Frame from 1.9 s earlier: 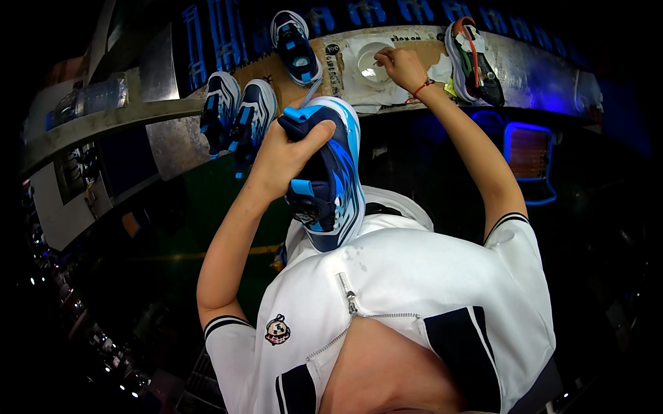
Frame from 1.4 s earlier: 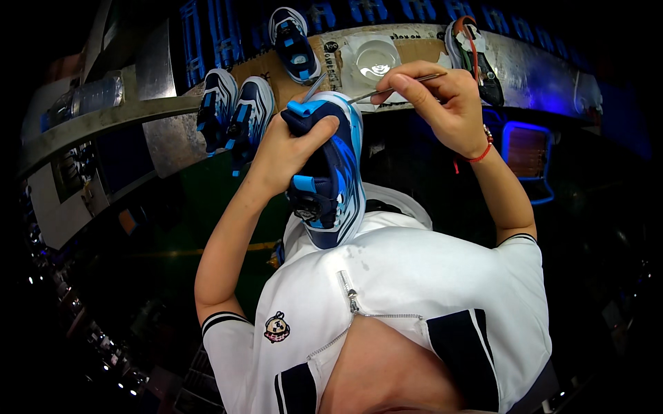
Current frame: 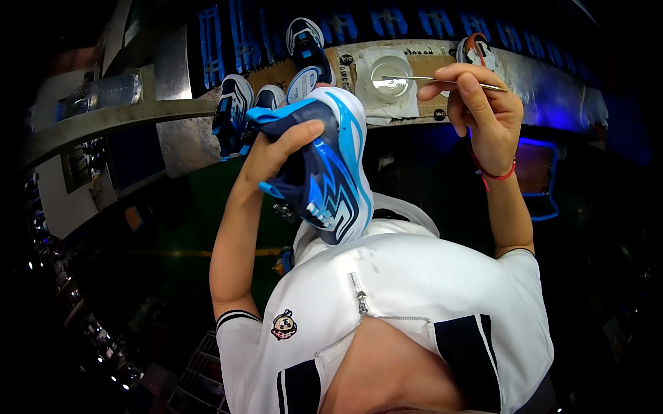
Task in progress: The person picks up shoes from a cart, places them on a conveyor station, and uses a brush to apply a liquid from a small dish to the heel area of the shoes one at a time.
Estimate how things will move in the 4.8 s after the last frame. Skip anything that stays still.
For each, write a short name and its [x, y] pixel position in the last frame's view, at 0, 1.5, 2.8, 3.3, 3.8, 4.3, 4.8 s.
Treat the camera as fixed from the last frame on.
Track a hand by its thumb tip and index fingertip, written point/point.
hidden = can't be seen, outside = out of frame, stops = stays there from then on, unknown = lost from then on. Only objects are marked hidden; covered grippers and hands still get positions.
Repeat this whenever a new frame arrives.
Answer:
navy and blue sneaker: [323, 166] [293, 137] hidden [286, 81] stops
navy and blue sneaker: [308, 48] [307, 55] [323, 153] [330, 152] [331, 155] [330, 161] [337, 167]
thin brush: [440, 81] hidden [346, 55] [363, 26] [344, 20] [361, 17] [268, 97]
left hand: [320, 127]/[323, 100] [285, 97]/[285, 98] [289, 184]/[347, 95] [316, 167]/[340, 114] [306, 173]/[325, 97] [305, 184]/[324, 105] [320, 183]/[331, 127]
right hand: [467, 79]/[435, 70] [326, 85]/[312, 51] [388, 124]/[309, 53] [390, 111]/[347, 24] [350, 90]/[321, 15] [359, 78]/[327, 8] [323, 134]/[235, 113]

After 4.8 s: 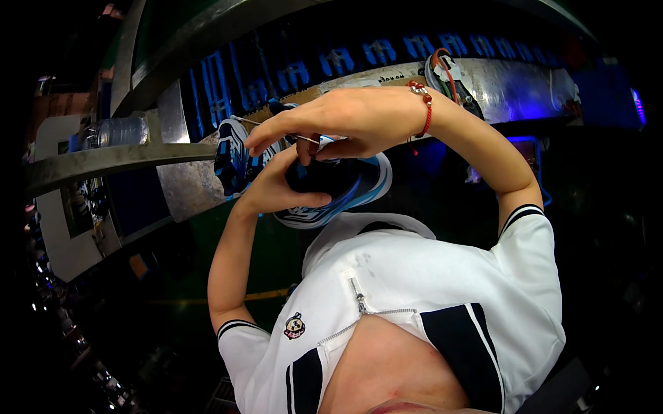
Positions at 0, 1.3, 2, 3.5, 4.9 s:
navy and blue sneaker: [337, 186] [326, 152] [324, 147] [327, 132] [317, 180]
thin brush: [275, 129] [354, 82] [365, 71] [375, 58] [376, 101]
left hand: [323, 204]/[326, 154] [327, 189]/[295, 135] [322, 144]/[302, 105] [347, 154]/[332, 72] [321, 134]/[318, 146]
right hand: [322, 157]/[250, 143] [360, 153]/[349, 68] [361, 148]/[354, 60] [356, 143]/[357, 40] [374, 97]/[373, 101]

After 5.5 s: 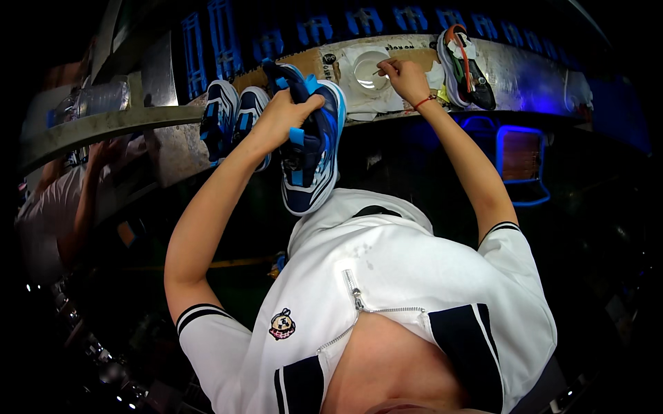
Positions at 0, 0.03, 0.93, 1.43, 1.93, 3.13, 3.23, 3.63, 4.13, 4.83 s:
thin brush: [383, 70] [384, 67] [350, 84] [370, 65] [376, 72] [352, 83] [351, 86] [374, 65] [377, 70] [355, 79]
left hand: [321, 97]/[312, 111] [322, 97]/[313, 111] [331, 94]/[322, 109] [323, 92]/[313, 108] [322, 95]/[314, 110] [329, 87]/[324, 100] [328, 86]/[324, 98] [322, 82]/[317, 100] [323, 87]/[321, 101] [328, 84]/[324, 98]
right hand: [381, 62]/[379, 65] [382, 61]/[380, 64] [356, 85]/[354, 79] [372, 62]/[364, 65] [372, 67]/[372, 71] [356, 82]/[353, 78] [357, 85]/[353, 81] [372, 66]/[369, 71] [373, 66]/[374, 69] [355, 77]/[351, 76]

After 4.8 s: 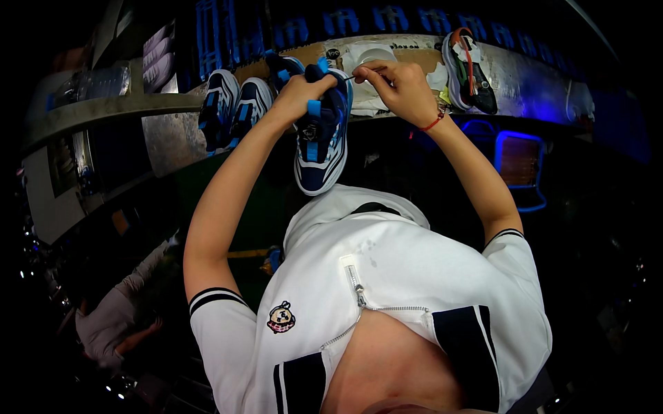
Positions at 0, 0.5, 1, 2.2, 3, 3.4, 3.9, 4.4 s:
thin brush: [363, 75] [360, 77] [381, 66] [358, 72] [382, 64] [389, 54] [369, 72] [361, 77]
left hand: [334, 78]/[328, 92] [335, 79]/[327, 93] [330, 83]/[325, 98] [337, 81]/[335, 91] [331, 83]/[330, 97] [333, 85]/[330, 98] [340, 86]/[336, 96] [344, 88]/[341, 99]
right hand: [363, 72]/[358, 72] [360, 73]/[358, 72] [378, 63]/[376, 64] [363, 73]/[361, 69] [379, 61]/[378, 65] [391, 50]/[384, 52] [371, 73]/[365, 69] [369, 81]/[364, 75]

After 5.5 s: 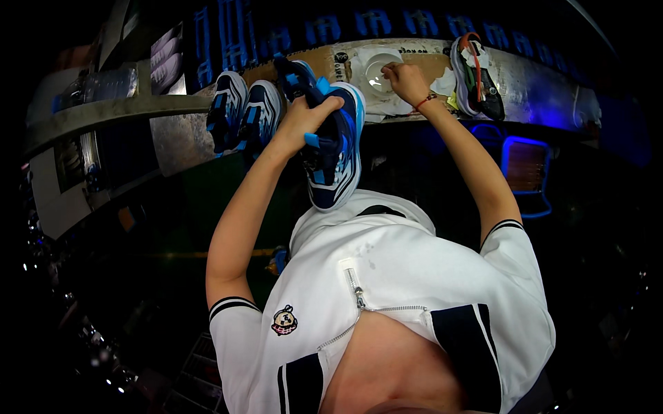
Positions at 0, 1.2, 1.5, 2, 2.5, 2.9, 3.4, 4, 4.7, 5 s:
thin brush: [386, 71] [370, 95] [373, 107] [374, 109] [392, 74] [396, 79] [380, 96] [376, 95] [392, 71] [391, 71]
right hand: [384, 69]/[385, 71] [378, 98]/[374, 94] [383, 114]/[379, 110] [383, 109]/[380, 105] [391, 71]/[391, 75] [401, 73]/[391, 77] [381, 98]/[378, 94] [376, 94]/[374, 91] [391, 67]/[388, 69] [386, 69]/[387, 68]

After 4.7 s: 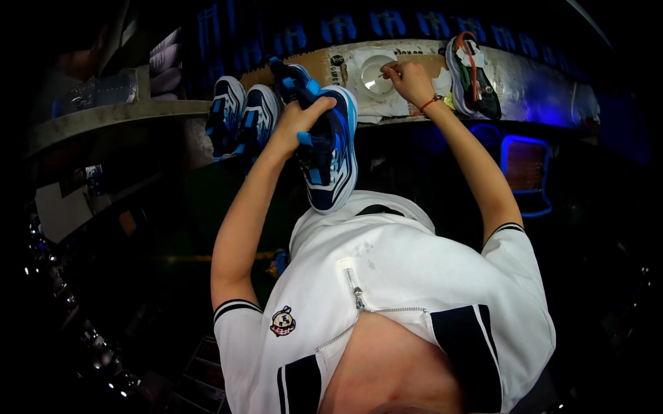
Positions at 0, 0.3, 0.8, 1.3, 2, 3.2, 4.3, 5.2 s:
thin brush: [387, 72] [386, 73] [374, 85] [365, 88] [369, 106] [384, 75] [365, 94] [384, 72]
left hand: [331, 98]/[331, 111] [333, 99]/[332, 113] [340, 99]/[337, 110] [341, 99]/[340, 109] [340, 99]/[338, 110] [342, 99]/[340, 112] [347, 102]/[344, 112] [339, 101]/[335, 115]
right hand: [386, 68]/[383, 70] [382, 70]/[382, 69] [373, 81]/[367, 83] [368, 89]/[363, 84] [375, 105]/[372, 101] [385, 70]/[377, 75] [371, 96]/[368, 92] [382, 67]/[381, 70]

